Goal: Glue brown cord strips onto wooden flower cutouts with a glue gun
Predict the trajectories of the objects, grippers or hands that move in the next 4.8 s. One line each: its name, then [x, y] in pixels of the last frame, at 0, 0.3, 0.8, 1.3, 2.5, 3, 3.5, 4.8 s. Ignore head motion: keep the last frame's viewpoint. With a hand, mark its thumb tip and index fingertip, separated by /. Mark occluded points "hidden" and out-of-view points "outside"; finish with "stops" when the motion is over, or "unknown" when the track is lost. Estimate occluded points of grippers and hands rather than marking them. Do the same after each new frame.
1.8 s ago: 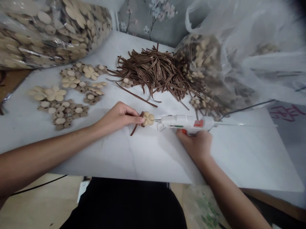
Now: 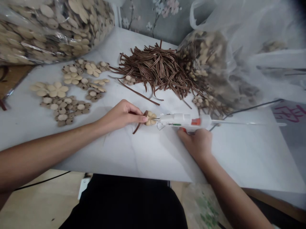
white hot glue gun: [186, 122] [186, 121] [186, 121] [186, 122] [185, 123] [194, 119] [203, 115] [205, 116]
wooden flower cutout: [151, 118] [150, 118] hidden hidden [148, 108] [150, 113] [151, 118] [153, 121]
brown cord strip: [141, 121] [140, 121] hidden hidden [137, 109] [138, 115] [139, 120] [139, 133]

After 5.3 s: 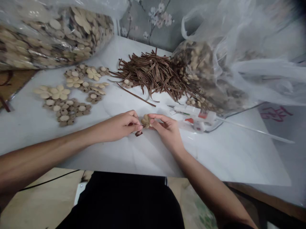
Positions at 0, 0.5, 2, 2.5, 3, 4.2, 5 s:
brown cord strip: [139, 132] [138, 132] [138, 135] [139, 135] [142, 136] [142, 123] [144, 133]
left hand: [143, 126]/[140, 135] [143, 126]/[139, 133] [141, 128]/[136, 135] [140, 127]/[137, 133] [143, 126]/[139, 122] [142, 131]/[142, 131] [145, 119]/[143, 115]
right hand: [150, 120]/[148, 116] [147, 124]/[146, 118] [145, 125]/[146, 118] [145, 125]/[146, 119] [148, 121]/[149, 116] [148, 120]/[150, 114] [150, 120]/[152, 114]

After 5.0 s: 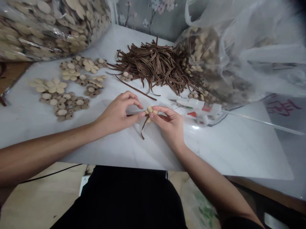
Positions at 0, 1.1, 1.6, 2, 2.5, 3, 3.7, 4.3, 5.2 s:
wooden flower cutout: [151, 113] [150, 115] [151, 117] [166, 117] [161, 131] [157, 142] stops
brown cord strip: [144, 127] [145, 126] [145, 127] [169, 105] [154, 126] stops
left hand: [145, 113]/[143, 109] [147, 116]/[146, 117] [147, 117]/[147, 119] [140, 104]/[143, 93] [145, 110]/[143, 108] [145, 103]/[152, 103] [146, 119]/[159, 114] [144, 121]/[161, 115] [155, 138]/[159, 120]
right hand: [151, 113]/[152, 108] [151, 116]/[153, 106] [149, 117]/[152, 105] [168, 134]/[161, 127] [155, 150]/[149, 137] [162, 144]/[163, 127] [163, 135]/[158, 132] [185, 130]/[180, 132] [157, 150]/[158, 139]

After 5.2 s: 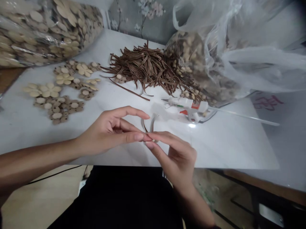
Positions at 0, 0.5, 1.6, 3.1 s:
left hand: [145, 135]/[149, 119] [144, 138]/[149, 120] [99, 74]/[108, 94] [46, 79]/[55, 79]
right hand: [148, 146]/[147, 135] [150, 143]/[146, 135] [193, 138]/[188, 158] [123, 65]/[123, 76]

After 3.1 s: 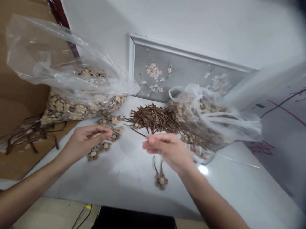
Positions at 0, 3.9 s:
right hand: [156, 136]/[153, 137] [176, 148]/[150, 152]

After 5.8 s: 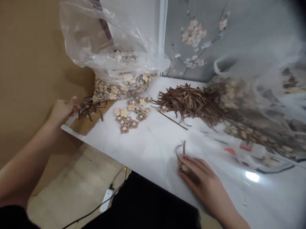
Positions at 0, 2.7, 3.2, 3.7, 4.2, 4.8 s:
left hand: [83, 98]/[85, 104] [113, 86]/[127, 84] [168, 96]/[197, 116] [177, 116]/[205, 138] [173, 135]/[184, 134] [171, 129]/[170, 132]
right hand: [184, 172]/[180, 158] [124, 98]/[116, 96] [183, 180]/[178, 167] [214, 138]/[202, 137] [186, 135]/[182, 137] [224, 151]/[214, 157]

